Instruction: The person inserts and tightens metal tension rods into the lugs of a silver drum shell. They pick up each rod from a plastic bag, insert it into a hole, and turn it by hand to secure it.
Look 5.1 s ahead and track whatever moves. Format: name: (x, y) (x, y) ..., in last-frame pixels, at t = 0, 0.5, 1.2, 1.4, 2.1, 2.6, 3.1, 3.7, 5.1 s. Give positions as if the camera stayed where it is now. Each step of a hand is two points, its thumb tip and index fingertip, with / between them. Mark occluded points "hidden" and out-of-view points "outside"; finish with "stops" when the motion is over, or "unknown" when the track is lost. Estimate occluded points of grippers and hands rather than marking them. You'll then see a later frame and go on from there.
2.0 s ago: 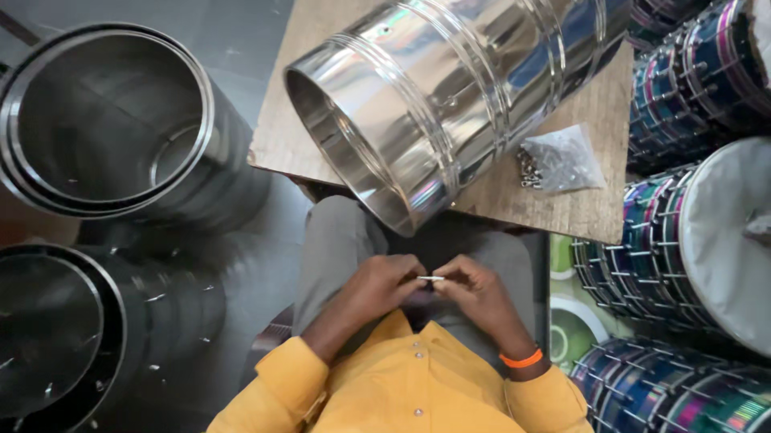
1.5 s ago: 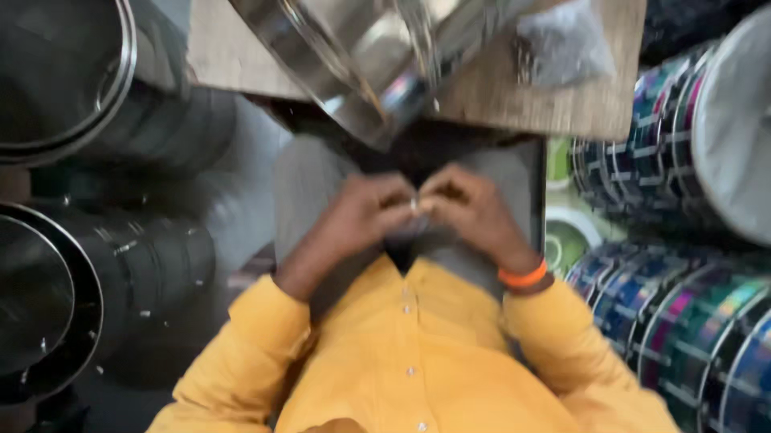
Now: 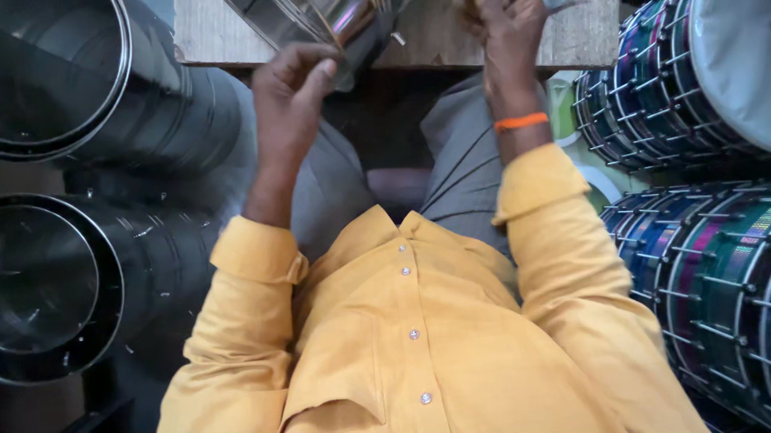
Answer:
silver drum shell: (319, 26) (311, 7) outside outside outside outside outside outside outside
small metal tension rod: hidden hidden outside outside outside outside (445, 27) (428, 17) (422, 42)
left hand: (329, 64)/(334, 59) (335, 61)/(339, 62) (350, 46)/(349, 21) (370, 51)/(374, 28) (383, 1)/outside (405, 17)/outside (404, 50)/(412, 27) (398, 49)/(398, 29) (397, 63)/(406, 30)

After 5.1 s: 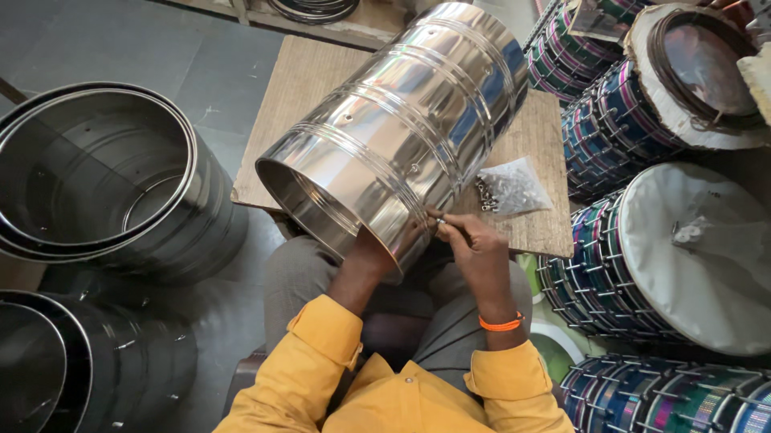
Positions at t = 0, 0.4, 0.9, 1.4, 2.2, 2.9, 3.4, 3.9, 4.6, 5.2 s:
silver drum shell: (398, 135) (398, 133) (393, 131) (388, 139) (391, 135) (387, 135) (385, 135) (382, 137) (388, 146) (386, 147)
right hand: (446, 224)/(446, 214) (446, 223)/(445, 214) (446, 228)/(446, 212) (439, 222)/(452, 226) (437, 219)/(436, 234) (433, 225)/(441, 222) (435, 226)/(445, 219) (431, 221)/(443, 221) (430, 223)/(446, 226) (429, 225)/(445, 228)

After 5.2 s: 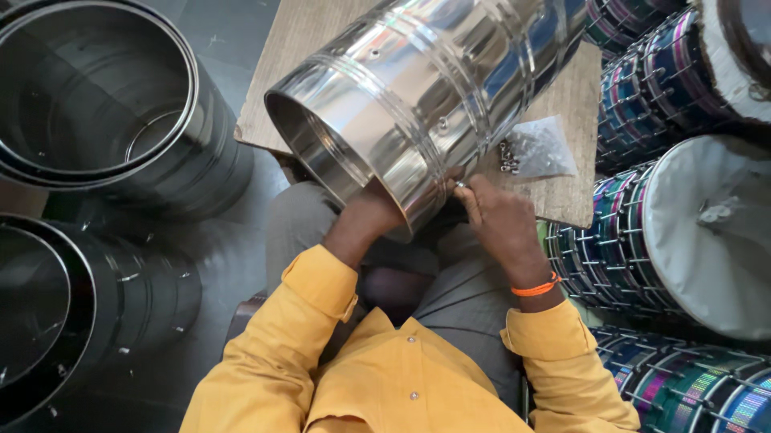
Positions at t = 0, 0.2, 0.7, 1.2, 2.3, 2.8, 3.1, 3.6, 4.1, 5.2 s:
silver drum shell: (424, 96) (422, 99) (423, 97) (420, 94) (418, 102) (411, 108) (409, 107) (407, 109) (413, 107) (396, 49)
small metal tension rod: (459, 184) (461, 184) (459, 187) (457, 183) (465, 189) (470, 192) (463, 186) (466, 187) (483, 169) (483, 169)
left hand: (440, 188)/(456, 167) (441, 190)/(452, 168) (441, 186)/(453, 167) (443, 178)/(440, 165) (436, 182)/(445, 163) (438, 185)/(447, 165) (440, 184)/(449, 164) (439, 181)/(448, 160) (340, 128)/(359, 104) (413, 125)/(410, 115)
right hand: (458, 190)/(474, 193) (460, 190)/(477, 194) (454, 192)/(472, 194) (453, 190)/(471, 192) (462, 201)/(476, 190) (461, 201)/(477, 194) (460, 189)/(458, 205) (464, 195)/(468, 182) (482, 190)/(484, 174) (445, 129)/(443, 100)

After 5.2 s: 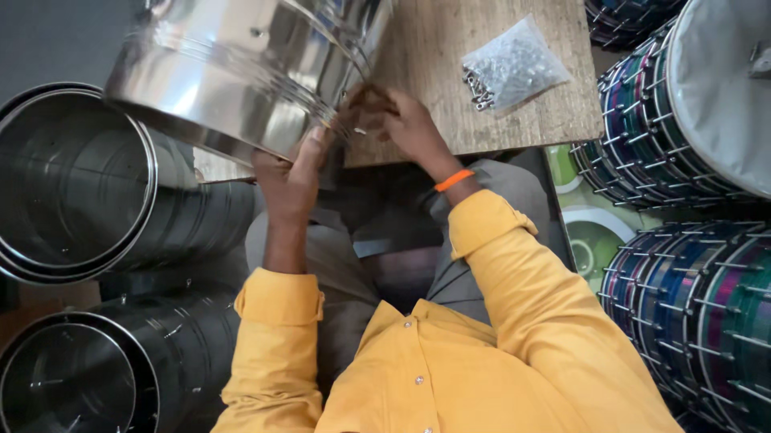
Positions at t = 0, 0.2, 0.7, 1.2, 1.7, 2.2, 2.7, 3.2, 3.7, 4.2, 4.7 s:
silver drum shell: (253, 66) (241, 62) (241, 74) (252, 78) (243, 80) (248, 79) (238, 93) (227, 101) stops
small metal tension rod: (359, 130) (358, 130) (357, 131) (364, 139) (358, 138) (351, 150) stops
small metal tension rod: hidden hidden hidden hidden hidden hidden hidden hidden (422, 178) (397, 172) (390, 169)
left hand: (315, 128)/(310, 119) (314, 129)/(304, 123) (321, 159)/(306, 139) (328, 140)/(322, 122) (330, 137)/(323, 121) (332, 138)/(323, 122) (268, 149)/(271, 143) (218, 189)/(213, 177) (410, 197)/(408, 179) (389, 185)/(384, 174) (379, 183)/(373, 169)
right hand: (370, 112)/(358, 83) (366, 134)/(364, 116) (351, 123)/(351, 142) (359, 144)/(364, 135) (364, 143)/(364, 132) (477, 74)/(476, 71) (474, 86)/(466, 87) (510, 57)/(518, 51) (431, 175)/(435, 159) (410, 176)/(411, 159) (400, 169)/(391, 161)

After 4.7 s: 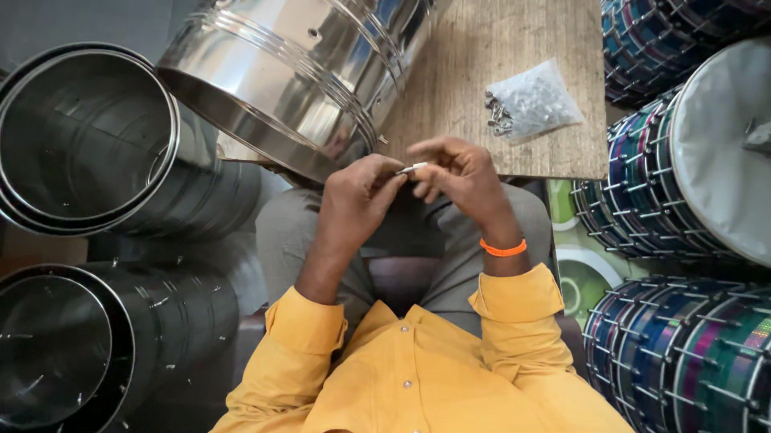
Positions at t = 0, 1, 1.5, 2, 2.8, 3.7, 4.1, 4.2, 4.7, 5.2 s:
silver drum shell: (299, 72) (299, 72) (299, 72) (269, 76) (274, 35) (249, 42) (207, 54) (210, 58) (209, 73) (213, 71)
small metal tension rod: (413, 167) (401, 171) (392, 104) (382, 110) (382, 115) (382, 113) (383, 115) (387, 117) (383, 116) (381, 112)
left hand: (402, 178)/(399, 164) (392, 179)/(392, 177) (296, 152)/(296, 142) (344, 116)/(360, 99) (358, 131)/(365, 108) (355, 120)/(365, 96) (359, 128)/(371, 108) (361, 121)/(371, 105) (363, 130)/(372, 103) (365, 123)/(373, 106)
right hand: (421, 170)/(415, 160) (414, 165)/(411, 160) (407, 110)/(402, 100) (395, 121)/(392, 104) (390, 122)/(389, 108) (387, 106)/(406, 124) (385, 126)/(397, 114) (386, 126)/(403, 119) (381, 127)/(403, 122) (384, 118)/(403, 129)

